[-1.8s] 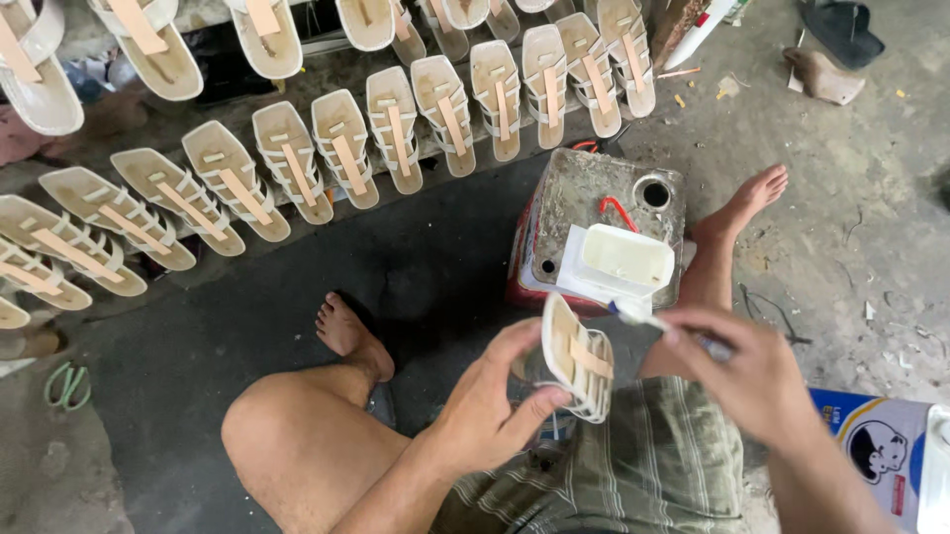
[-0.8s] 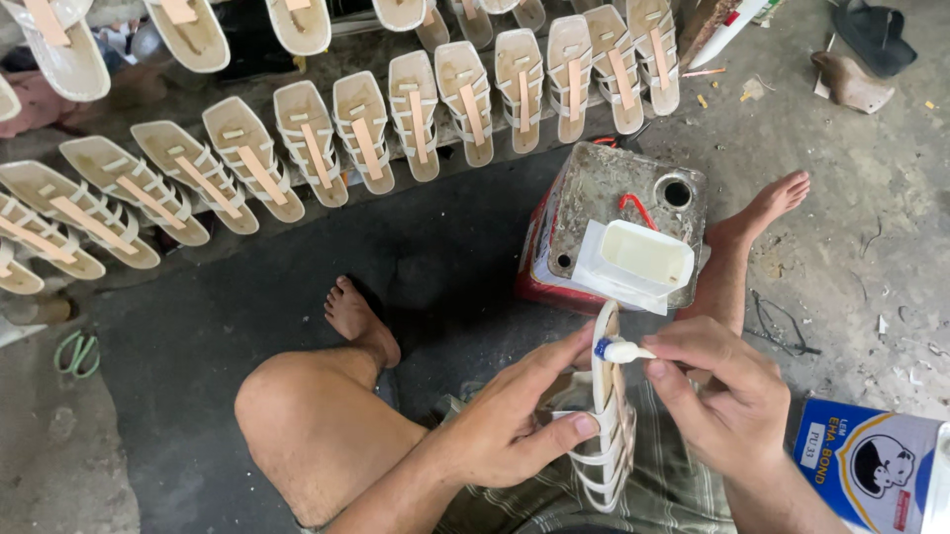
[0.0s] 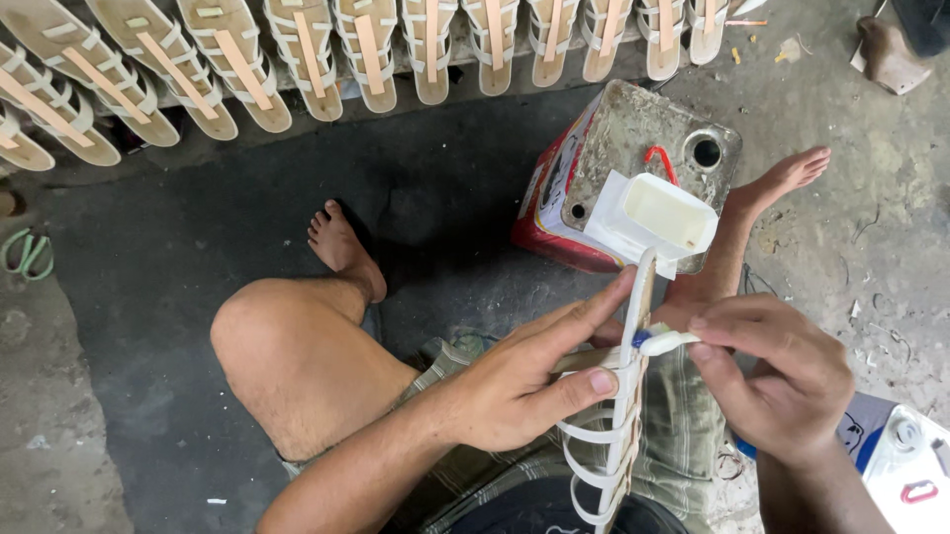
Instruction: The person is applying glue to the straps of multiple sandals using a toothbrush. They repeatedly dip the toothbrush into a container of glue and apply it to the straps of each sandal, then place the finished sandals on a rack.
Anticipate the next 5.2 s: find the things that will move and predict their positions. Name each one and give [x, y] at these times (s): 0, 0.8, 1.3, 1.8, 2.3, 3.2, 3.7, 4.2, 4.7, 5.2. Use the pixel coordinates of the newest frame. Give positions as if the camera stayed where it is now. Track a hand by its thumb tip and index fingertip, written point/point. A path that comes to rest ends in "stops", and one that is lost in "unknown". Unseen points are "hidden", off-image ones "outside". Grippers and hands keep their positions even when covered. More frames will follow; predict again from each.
white and blue toothbrush: [689, 338] [680, 364] [711, 401] [713, 231] [681, 375] [679, 391] [676, 410] [681, 419] [678, 426] [685, 421]
white strappy sandal with tan sole: [626, 398] [624, 390] [618, 389] [600, 368] [620, 369] [619, 371] [616, 369] [610, 362] stops
left hand: [610, 377]/[624, 270] [607, 361]/[610, 255] [588, 346]/[591, 253] [555, 292]/[570, 238] [606, 363]/[578, 239] [608, 376]/[579, 239] [601, 372]/[572, 239] [596, 362]/[560, 235] stops
right hand: [695, 344]/[708, 329] [682, 365]/[696, 353] [722, 383]/[723, 359] [719, 245]/[720, 235] [689, 382]/[686, 364] [683, 394]/[682, 372] [685, 411]/[687, 391] [692, 418]/[695, 400] [692, 425]/[691, 406] [699, 428]/[699, 411]

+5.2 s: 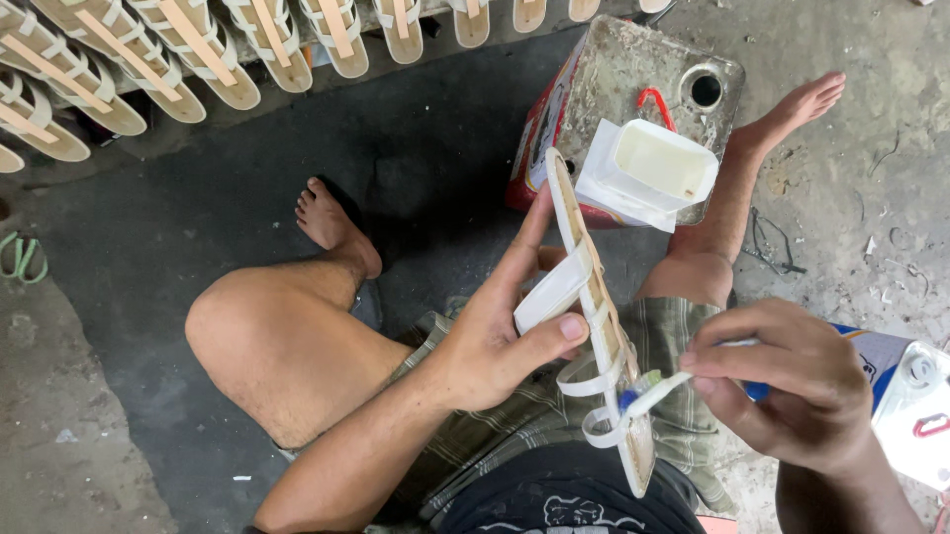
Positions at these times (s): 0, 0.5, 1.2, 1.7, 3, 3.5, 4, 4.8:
white and blue toothbrush: [680, 378] [706, 411] [807, 201] [802, 195] hidden hidden hidden [705, 276]
white strappy sandal with tan sole: [597, 319] [593, 317] [629, 248] [651, 253] hidden hidden hidden hidden
left hand: [580, 326]/[544, 193] [562, 314]/[526, 191] [604, 353]/[598, 273] [591, 323]/[586, 214] unknown
right hand: [695, 384]/[694, 367] [735, 404]/[720, 373] [743, 261]/[742, 209] [741, 232]/[759, 216] [772, 139]/[797, 110] [674, 141]/[703, 118] [639, 161]/[677, 146] [639, 296]/[677, 291]

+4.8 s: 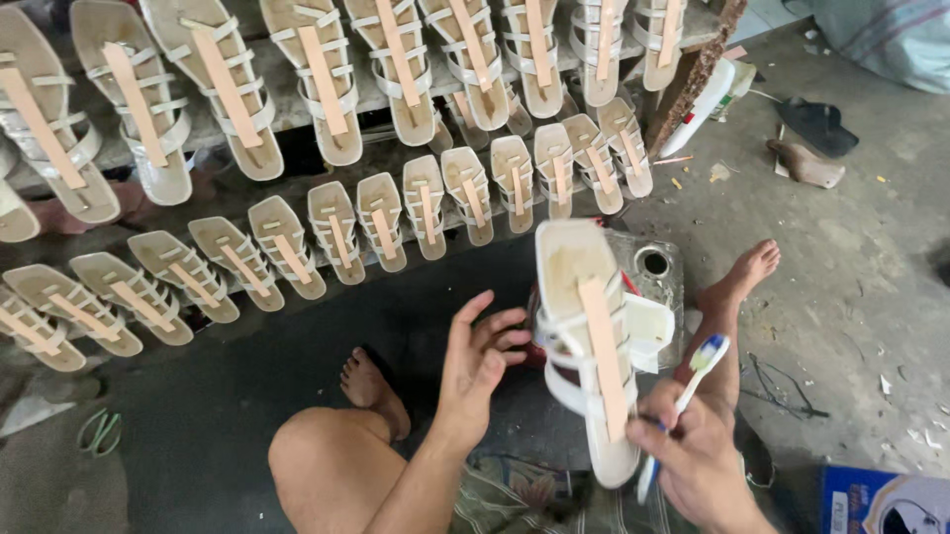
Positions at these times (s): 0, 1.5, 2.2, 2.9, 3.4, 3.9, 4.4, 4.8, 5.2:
white and blue toothbrush: [681, 405] [693, 378] [626, 434] [627, 451] [636, 443] [640, 455] [633, 466] [629, 422] [637, 402]
white strappy sandal with tan sole: [591, 349] [548, 387] [573, 392] [570, 392] [577, 401] [581, 418] [579, 418] [574, 428] [578, 448]
left hand: [505, 363]/[506, 312] [577, 436]/[530, 360] [592, 456]/[567, 407] [590, 457]/[567, 413] [596, 467]/[570, 411] [597, 485]/[571, 406] [596, 488]/[567, 393] [582, 468]/[573, 388] [572, 464]/[579, 386]
right hand: [632, 427]/[663, 420] [699, 389]/[694, 372] [633, 446]/[632, 424] [632, 461]/[633, 439] [639, 452]/[642, 438] [643, 456]/[644, 441] [638, 469]/[640, 452] [633, 433]/[632, 413] [639, 416]/[642, 400]

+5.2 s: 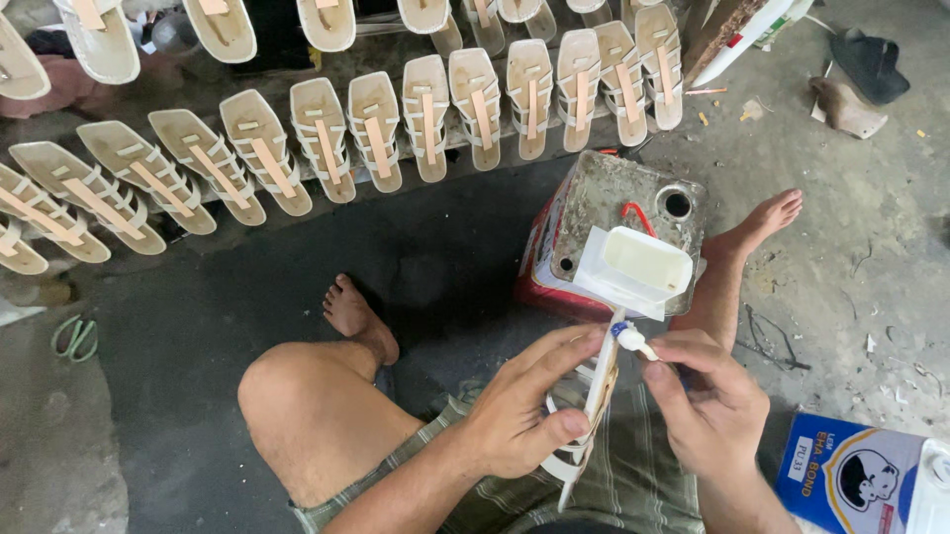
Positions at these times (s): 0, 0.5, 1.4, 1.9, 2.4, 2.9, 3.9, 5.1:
white and blue toothbrush: [652, 355] [642, 366] [636, 404] [693, 336] [697, 276] [641, 376] [642, 376] [654, 410]
white strappy sandal with tan sole: [594, 406] [582, 421] [576, 428] [555, 422] [578, 408] [598, 421] [599, 426] [601, 411]
left hand: [583, 421]/[597, 335] [571, 401]/[594, 324] [565, 373]/[585, 322] [511, 318]/[572, 335] [534, 320]/[592, 334] [569, 359]/[577, 308] [568, 360]/[577, 313] [589, 415]/[557, 297]
right hand: [651, 369]/[657, 354] [643, 372]/[653, 362] [651, 403]/[648, 389] [684, 346]/[684, 328] [694, 291]/[694, 285] [649, 383]/[649, 366] [650, 382]/[653, 370] [663, 415]/[667, 400]

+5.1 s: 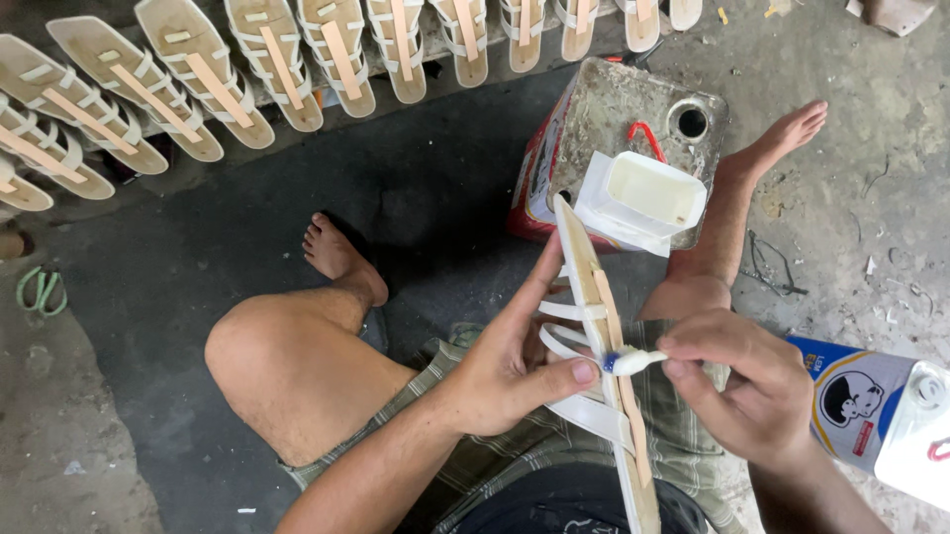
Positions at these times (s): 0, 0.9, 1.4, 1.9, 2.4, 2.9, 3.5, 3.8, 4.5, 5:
white and blue toothbrush: [662, 356] [652, 333] [686, 340] [684, 224] [694, 261] [622, 284] [605, 308] [610, 308] [612, 313] [600, 332]
white strappy sandal with tan sole: [606, 363] [591, 360] [580, 220] [503, 209] [541, 220] [574, 234] [564, 231] [566, 233] [561, 231] [553, 230]
left hand: [593, 370]/[556, 234] [573, 370]/[546, 233] [512, 267]/[523, 222] [471, 238]/[537, 237] [499, 259]/[562, 275] [529, 283]/[571, 321] [521, 280]/[566, 316] [521, 279]/[567, 313] [524, 275]/[570, 275] [515, 277]/[561, 260]
right hand: [671, 360]/[678, 346] [655, 341]/[661, 327] [631, 354]/[623, 326] [679, 238]/[676, 219] [704, 276]/[697, 257] [630, 290]/[635, 278] [610, 312]/[618, 303] [617, 315]/[624, 306] [618, 321]/[623, 312] [606, 339]/[610, 329]

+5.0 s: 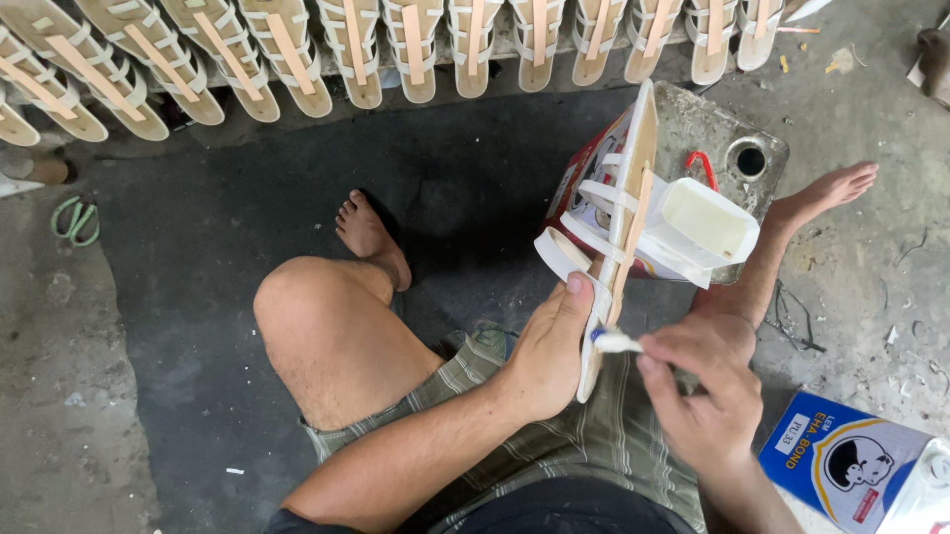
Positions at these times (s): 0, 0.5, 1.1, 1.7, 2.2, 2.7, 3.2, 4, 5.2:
white and blue toothbrush: [643, 349] [675, 423] [770, 284] [759, 293] [680, 357] [695, 375] [713, 352] [720, 348] [727, 375]
white strappy sandal with tan sole: [615, 240] [615, 250] [652, 276] [628, 277] [664, 296] [664, 291] [664, 331] [666, 389] [660, 393]
left hand: [574, 280]/[612, 272] [589, 269]/[631, 283] [632, 322]/[623, 252] [617, 323]/[609, 263] [639, 341]/[650, 332] [639, 336]/[659, 315] [650, 381]/[659, 288] [656, 405]/[667, 270] [647, 383]/[644, 262]
right hand: [648, 356]/[656, 348] [651, 353]/[683, 355] [757, 293]/[772, 269] [765, 298]/[760, 284] [687, 376]/[684, 354] [696, 384]/[701, 368] [716, 361]/[718, 348] [725, 356]/[734, 345] [735, 378]/[746, 366]

